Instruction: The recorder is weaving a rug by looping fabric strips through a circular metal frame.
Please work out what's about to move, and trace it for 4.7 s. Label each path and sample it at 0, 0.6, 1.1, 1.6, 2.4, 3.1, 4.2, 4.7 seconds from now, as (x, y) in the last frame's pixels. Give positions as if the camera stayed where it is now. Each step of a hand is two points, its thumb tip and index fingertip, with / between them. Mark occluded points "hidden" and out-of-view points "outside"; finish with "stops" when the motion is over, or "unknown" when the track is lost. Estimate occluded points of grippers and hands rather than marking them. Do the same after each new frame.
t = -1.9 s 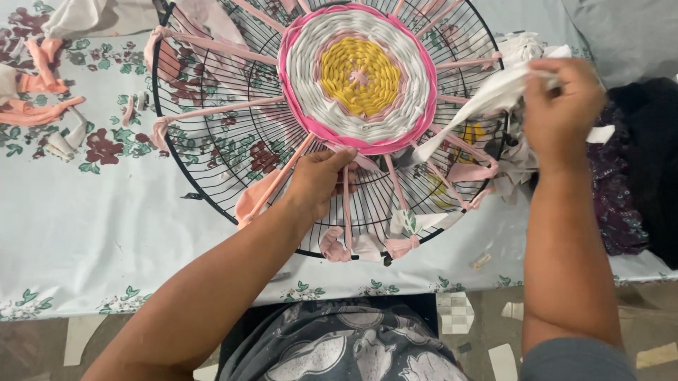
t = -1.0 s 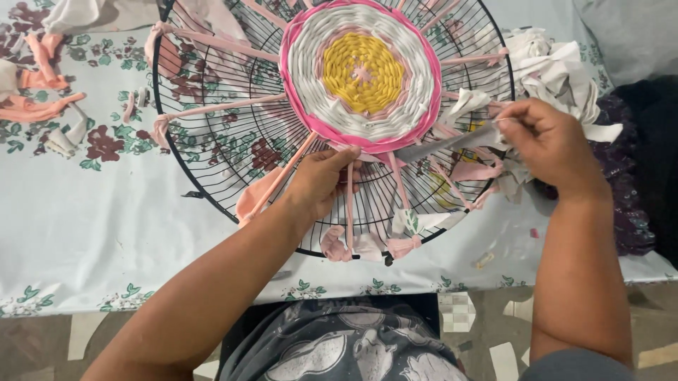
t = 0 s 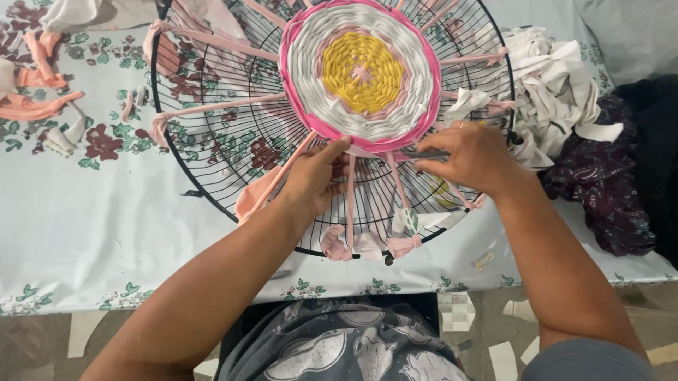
round black wire frame with woven rug: (353, 88) (351, 85) (353, 88) (355, 85) (355, 86) (367, 86) (330, 115) (329, 115)
long white and grey fabric strip: (450, 127) (447, 121) (449, 118) (453, 116) (460, 118) (470, 137) (418, 199) (428, 193)
left hand: (348, 138)/(345, 150) (357, 146)/(350, 153) (389, 145)/(383, 153) (353, 169)/(361, 166) (344, 149)/(345, 153) (340, 158)/(341, 160) (281, 169)/(276, 170) (289, 173)/(297, 180)
right hand: (420, 165)/(424, 151) (423, 153)/(418, 147) (425, 135)/(426, 133) (426, 141)/(426, 139) (419, 146)/(421, 145) (410, 157)/(411, 156) (338, 202)/(340, 200) (350, 196)/(348, 191)

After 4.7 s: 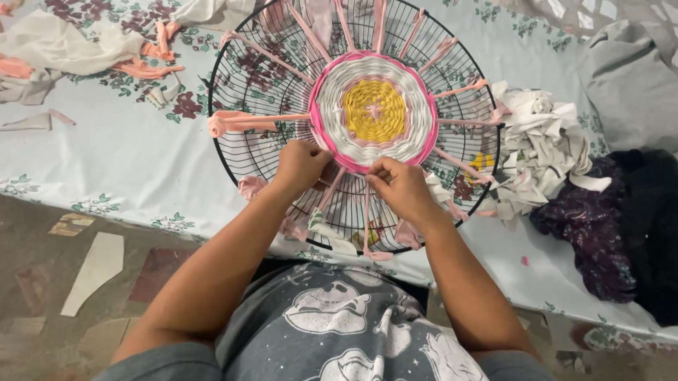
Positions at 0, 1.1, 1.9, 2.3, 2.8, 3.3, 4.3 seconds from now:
round black wire frame with woven rug: (367, 116) (368, 108) (366, 103) (371, 104) (367, 101) stops
long white and grey fabric strip: (434, 188) (365, 168) (369, 162) (367, 159) (436, 159) (418, 109) (360, 115)
left hand: (326, 155)/(330, 164) (327, 141)/(323, 146) (345, 161)/(348, 154) (350, 154)/(356, 162) (334, 140)/(342, 144) (329, 135)/(332, 142) (329, 145)/(331, 149)
right hand: (371, 181)/(370, 177) (375, 177)/(370, 171) (385, 164)/(386, 171) (382, 161)/(382, 169) (476, 169)/(469, 165) (468, 106)/(467, 88) (393, 103)/(386, 101)

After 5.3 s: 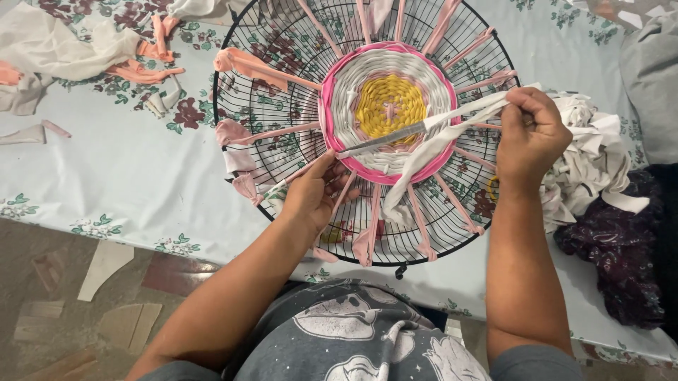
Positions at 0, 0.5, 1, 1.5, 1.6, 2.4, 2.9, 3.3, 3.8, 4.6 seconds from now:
long white and grey fabric strip: (445, 121) (434, 133) (388, 164) (387, 164) (385, 164) (467, 172) (422, 178) (415, 177) (442, 179) (427, 184)
left hand: (330, 154)/(339, 156) (339, 160)/(337, 164) (342, 163)/(339, 167) (341, 163)/(339, 165) stops
right hand: (509, 107)/(508, 97) (480, 118)/(489, 111) (371, 206)/(367, 203) (371, 197)/(364, 193) (377, 195)/(370, 189) (567, 142)/(572, 139) (387, 205)/(397, 200) (420, 186)/(427, 188) (482, 174)/(486, 172) (455, 195)/(456, 194)

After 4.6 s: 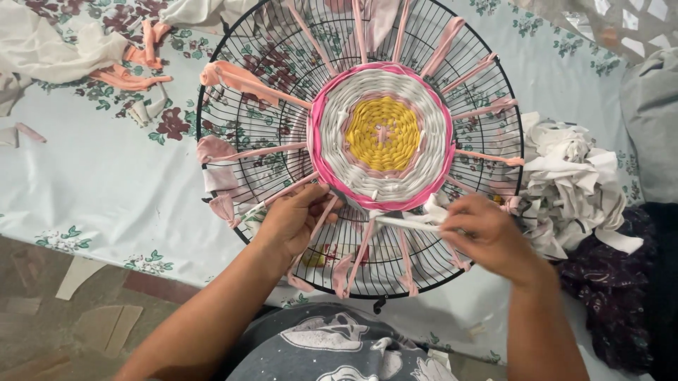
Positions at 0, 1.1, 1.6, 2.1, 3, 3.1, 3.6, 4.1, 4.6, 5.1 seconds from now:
long white and grey fabric strip: (415, 219) (412, 215) (422, 211) (411, 210) (423, 197) (420, 196) (441, 208) (397, 219) (396, 213) (402, 212)
left hand: (325, 186)/(323, 189) (325, 186)/(325, 188) (324, 180)/(323, 182) (324, 177)/(324, 181) (327, 185)/(321, 186) (326, 186)/(320, 187) (337, 193)/(326, 189) (335, 195)/(326, 188) (333, 197)/(327, 189) (334, 189)/(333, 186)
right hand: (444, 233)/(445, 232) (372, 233)/(374, 221) (373, 222)/(373, 217) (397, 224)/(407, 232) (370, 229)/(381, 218) (370, 232)/(378, 219) (368, 233)/(387, 213) (408, 213)/(401, 203) (418, 217)/(416, 227) (410, 218)/(417, 216)

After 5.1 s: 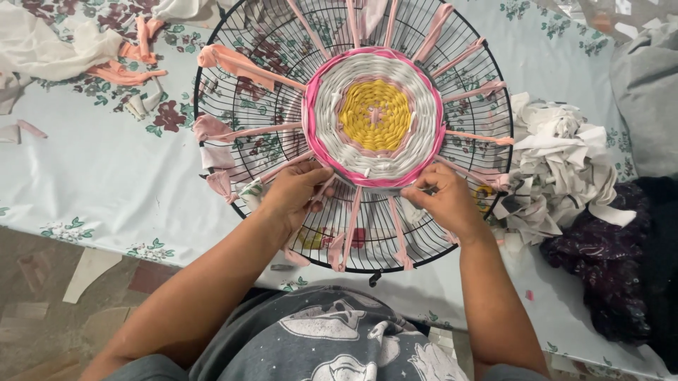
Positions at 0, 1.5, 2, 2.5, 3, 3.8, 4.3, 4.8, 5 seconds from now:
round black wire frame with woven rug: (367, 117) (366, 114) (365, 114) (366, 114) (366, 115) (365, 113) (365, 112) (363, 111) (361, 104)
long white and grey fabric strip: (397, 193) (378, 210) (410, 193) (346, 201) (352, 205) (421, 182) (401, 186) (403, 183) (395, 188)
left hand: (330, 173)/(329, 171) (328, 163)/(328, 165) (334, 170)/(327, 165) (335, 174)/(327, 167) (336, 175)/(325, 170) (336, 176)/(327, 168) (336, 179)/(327, 166) (328, 168)/(326, 168) (313, 153)/(312, 152)
right hand: (405, 199)/(412, 196) (378, 212)/(374, 196) (442, 188)/(438, 176) (361, 205)/(361, 204) (372, 215)/(364, 211) (437, 194)/(430, 162) (408, 187)/(406, 182) (419, 189)/(420, 186) (403, 192)/(407, 190)

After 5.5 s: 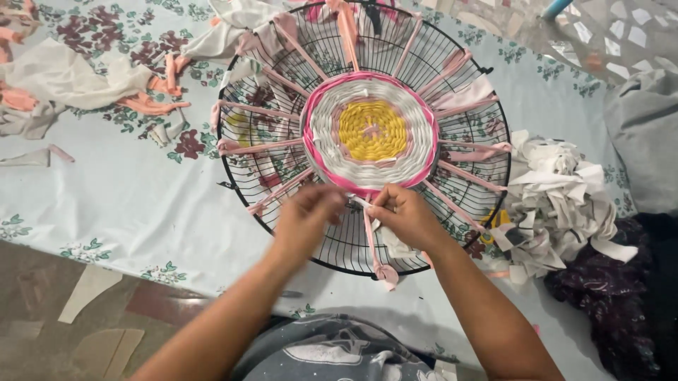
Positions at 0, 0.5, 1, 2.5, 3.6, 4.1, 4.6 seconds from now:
long white and grey fabric strip: (383, 224) (395, 223) (403, 227) (421, 196) (377, 217) (375, 218) (461, 171)
left hand: (339, 199)/(339, 187) (353, 188)/(354, 192) (364, 187)/(364, 196) (366, 193)/(356, 193) stops
right hand: (370, 212)/(371, 208) (384, 208)/(382, 202) (407, 210)/(401, 203) (469, 187)/(467, 180) (388, 210)/(394, 198) (386, 230)/(389, 223) (509, 156)/(513, 156)

